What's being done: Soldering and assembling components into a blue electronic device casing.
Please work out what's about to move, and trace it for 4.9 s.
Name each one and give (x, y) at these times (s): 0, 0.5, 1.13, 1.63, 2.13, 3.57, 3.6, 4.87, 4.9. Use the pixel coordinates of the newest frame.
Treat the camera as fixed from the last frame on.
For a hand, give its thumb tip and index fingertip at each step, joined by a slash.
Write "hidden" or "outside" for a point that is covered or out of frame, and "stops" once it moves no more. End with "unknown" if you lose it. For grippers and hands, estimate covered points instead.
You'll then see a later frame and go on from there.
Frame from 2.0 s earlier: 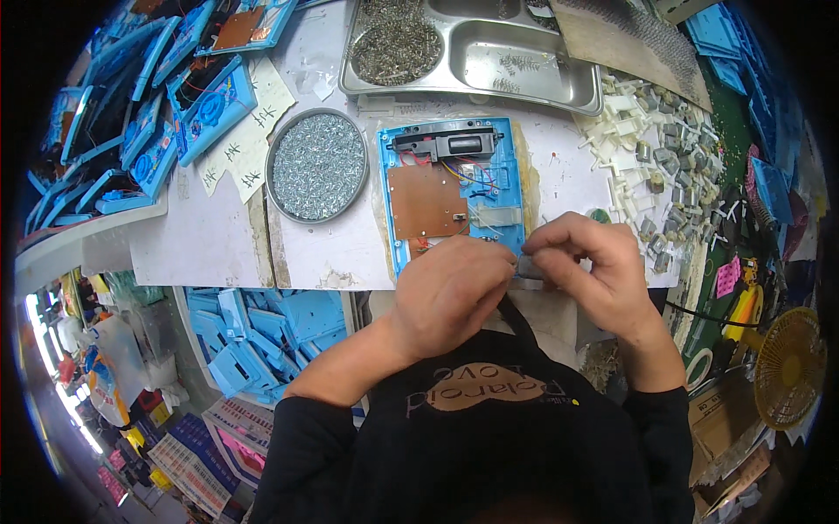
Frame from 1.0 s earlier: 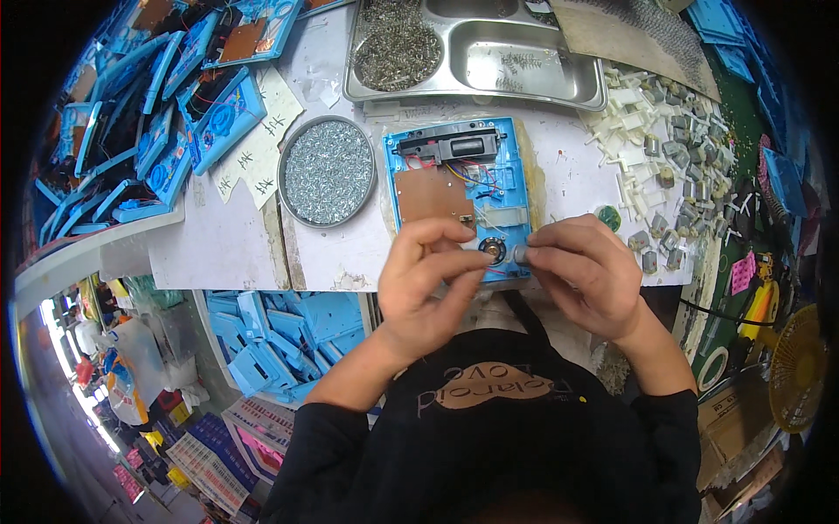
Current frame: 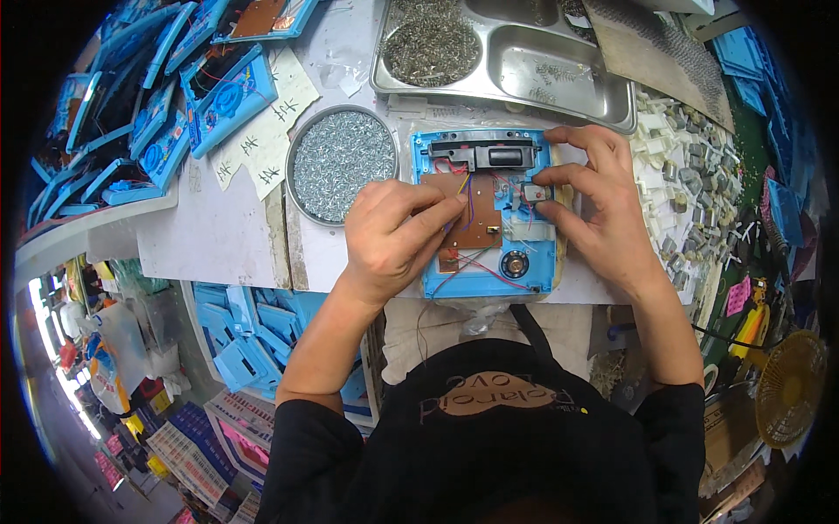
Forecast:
black soldering iron: hidden hidden hidden hidden hidden (626, 274) (621, 273) (609, 266) (608, 265)
left hand: (446, 219)/(458, 200) (445, 212)/(454, 196) (448, 205)/(447, 197) (470, 201)/(469, 186) (504, 201)/(504, 190) (507, 215)/(523, 199) stops
right hand: (551, 208)/(547, 182) (551, 203)/(547, 178) (490, 207)/(471, 178) (498, 209)/(493, 191) (496, 293)/(487, 270) (617, 292)/(642, 269) (609, 290)/(634, 266) (595, 280)/(617, 258) (594, 280)/(617, 258)

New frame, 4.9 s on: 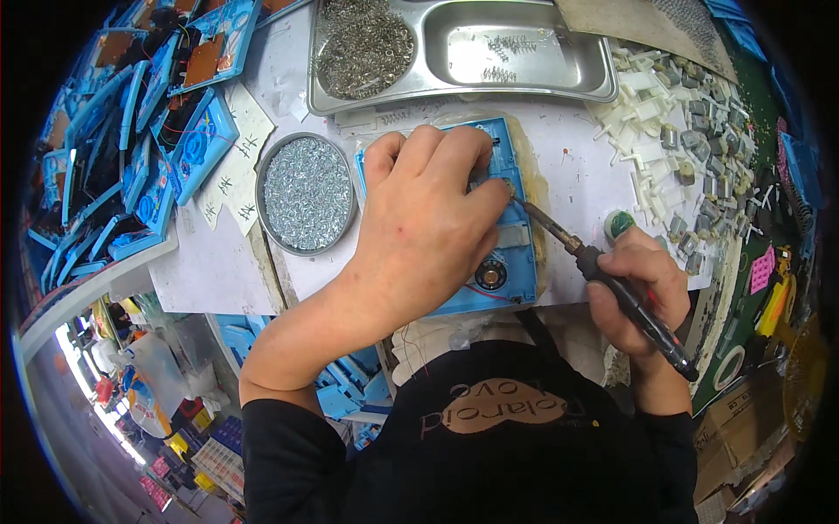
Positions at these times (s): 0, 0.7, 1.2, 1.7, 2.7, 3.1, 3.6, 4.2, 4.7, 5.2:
black soldering iron: (596, 266) (607, 266) (612, 266) (609, 265) (595, 253) (590, 252) (594, 251) (601, 250) (611, 246) (620, 241)
left hand: (477, 222)/(491, 202) (481, 217)/(490, 204) (477, 221)/(489, 203) (465, 215)/(478, 200) (473, 201)/(489, 188) (476, 201)/(489, 188) (474, 202)/(487, 188) (468, 205)/(484, 186) (448, 232)/(469, 204) (442, 233)/(469, 213)
right hand: (583, 284)/(606, 258) (595, 281)/(617, 259) (599, 283)/(622, 259) (595, 282)/(616, 258) (581, 269)/(600, 245) (577, 269)/(597, 246) (586, 267)/(604, 246) (590, 270)/(611, 243) (601, 265)/(623, 234) (608, 260)/(631, 228)

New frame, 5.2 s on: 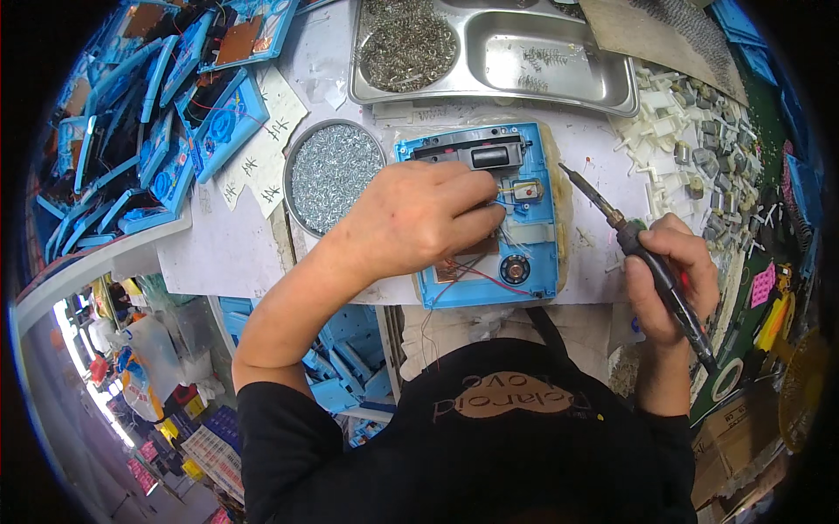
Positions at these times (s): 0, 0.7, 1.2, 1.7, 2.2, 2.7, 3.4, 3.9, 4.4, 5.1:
black soldering iron: (636, 244) (543, 154) (535, 150) (603, 184) (573, 249) (566, 241) (566, 239) (567, 241) (574, 243) (562, 231)
left hand: (470, 227)/(498, 210) (484, 184)/(485, 178) (485, 188)/(482, 177) (473, 196)/(469, 188) stops
right hand: (624, 261)/(646, 232) (520, 188)/(515, 110) (510, 177)/(507, 106) (590, 214)/(613, 165) (568, 264)/(576, 240) (560, 256)/(565, 230) (561, 253)/(565, 230) (562, 256)/(567, 234) (569, 258)/(577, 235) (561, 244)/(559, 220)

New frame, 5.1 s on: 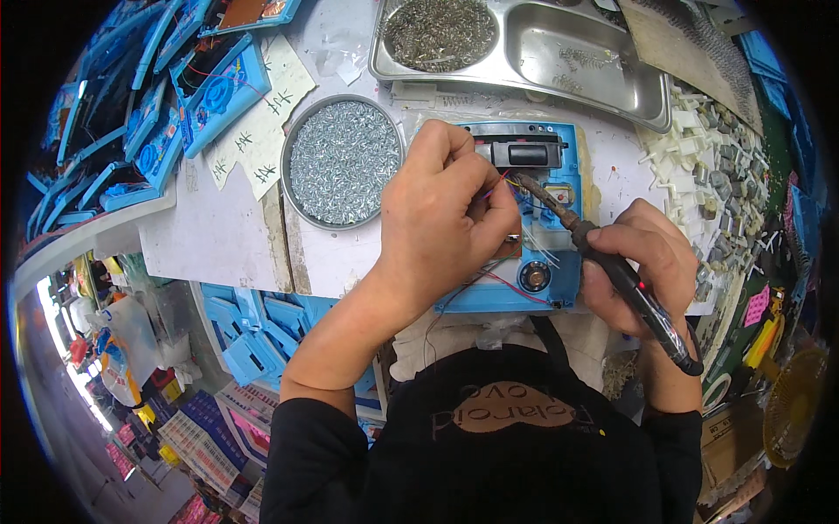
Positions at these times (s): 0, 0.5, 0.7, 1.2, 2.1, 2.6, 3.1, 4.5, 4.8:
black soldering iron: (594, 241) (596, 245) (598, 247) (613, 253) (597, 206) (609, 210) (629, 311) (652, 304) (649, 305)
left hand: (495, 188)/(489, 184) (495, 186)/(488, 183) (496, 185)/(489, 182) (496, 185)/(487, 184) (527, 231)/(524, 218) (528, 237)/(537, 224) (510, 262)/(526, 250) (515, 264)/(533, 256) (513, 266)/(533, 256)
right hand: (589, 254)/(596, 230) (592, 258)/(601, 235) (594, 260)/(603, 236) (605, 267)/(618, 243) (568, 244)/(592, 182) (583, 239)/(607, 190) (621, 319)/(624, 300) (647, 314)/(651, 291) (644, 319)/(649, 297)

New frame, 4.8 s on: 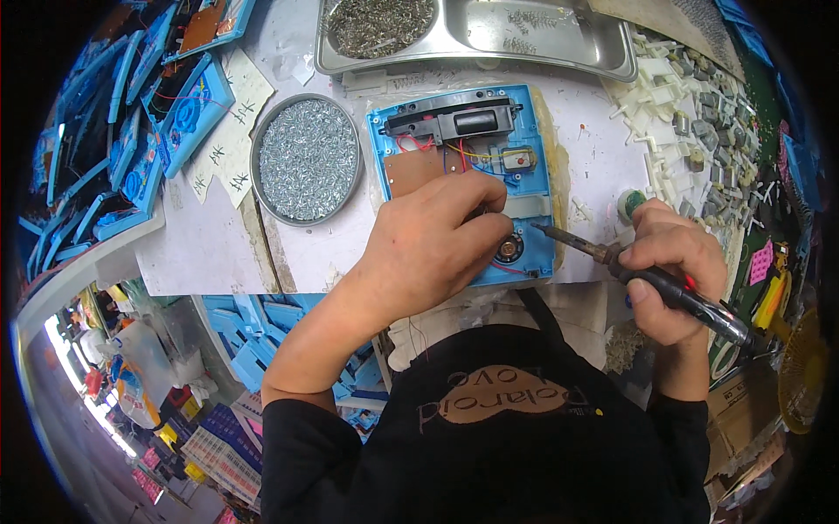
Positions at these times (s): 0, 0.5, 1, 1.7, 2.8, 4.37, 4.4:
black soldering iron: (634, 267) (615, 277) (619, 276) (800, 318) hidden hidden hidden
left hand: (488, 241)/(504, 228) (491, 245)/(502, 231) (495, 248)/(499, 235) (467, 236)/(478, 226) (468, 227)/(486, 198) (477, 199)/(480, 151) (474, 197)/(473, 151)
right hand: (631, 282)/(633, 258) (611, 287)/(606, 267) (618, 286)/(612, 265) (804, 324)/(806, 318) (529, 163)/(554, 154) (537, 152)/(548, 155) (542, 148)/(551, 149)

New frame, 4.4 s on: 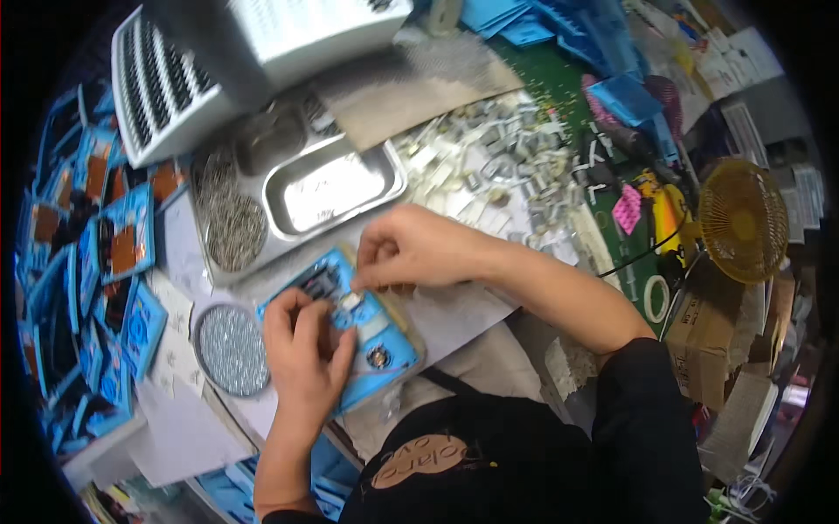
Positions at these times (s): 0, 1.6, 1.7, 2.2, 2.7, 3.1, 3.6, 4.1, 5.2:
blue plastic back cover: hidden (462, 297) (325, 324) (328, 327) (328, 340) (325, 340) (325, 343) (326, 342) (323, 349)
left hand: (345, 334)/(326, 307) (243, 335)/(218, 319) (314, 352)/(294, 303) (338, 362)/(274, 319) (339, 372)/(277, 332) (339, 375)/(285, 341) (339, 388)/(288, 350) (334, 388)/(298, 355) (238, 360)/(239, 367)
right hand: (361, 285)/(374, 277) (588, 272)/(569, 229) (439, 250)/(399, 198) (415, 327)/(400, 261) (401, 334)/(369, 301) (403, 334)/(359, 305) (403, 342)/(360, 325) (399, 344)/(360, 325) (245, 322)/(243, 313)

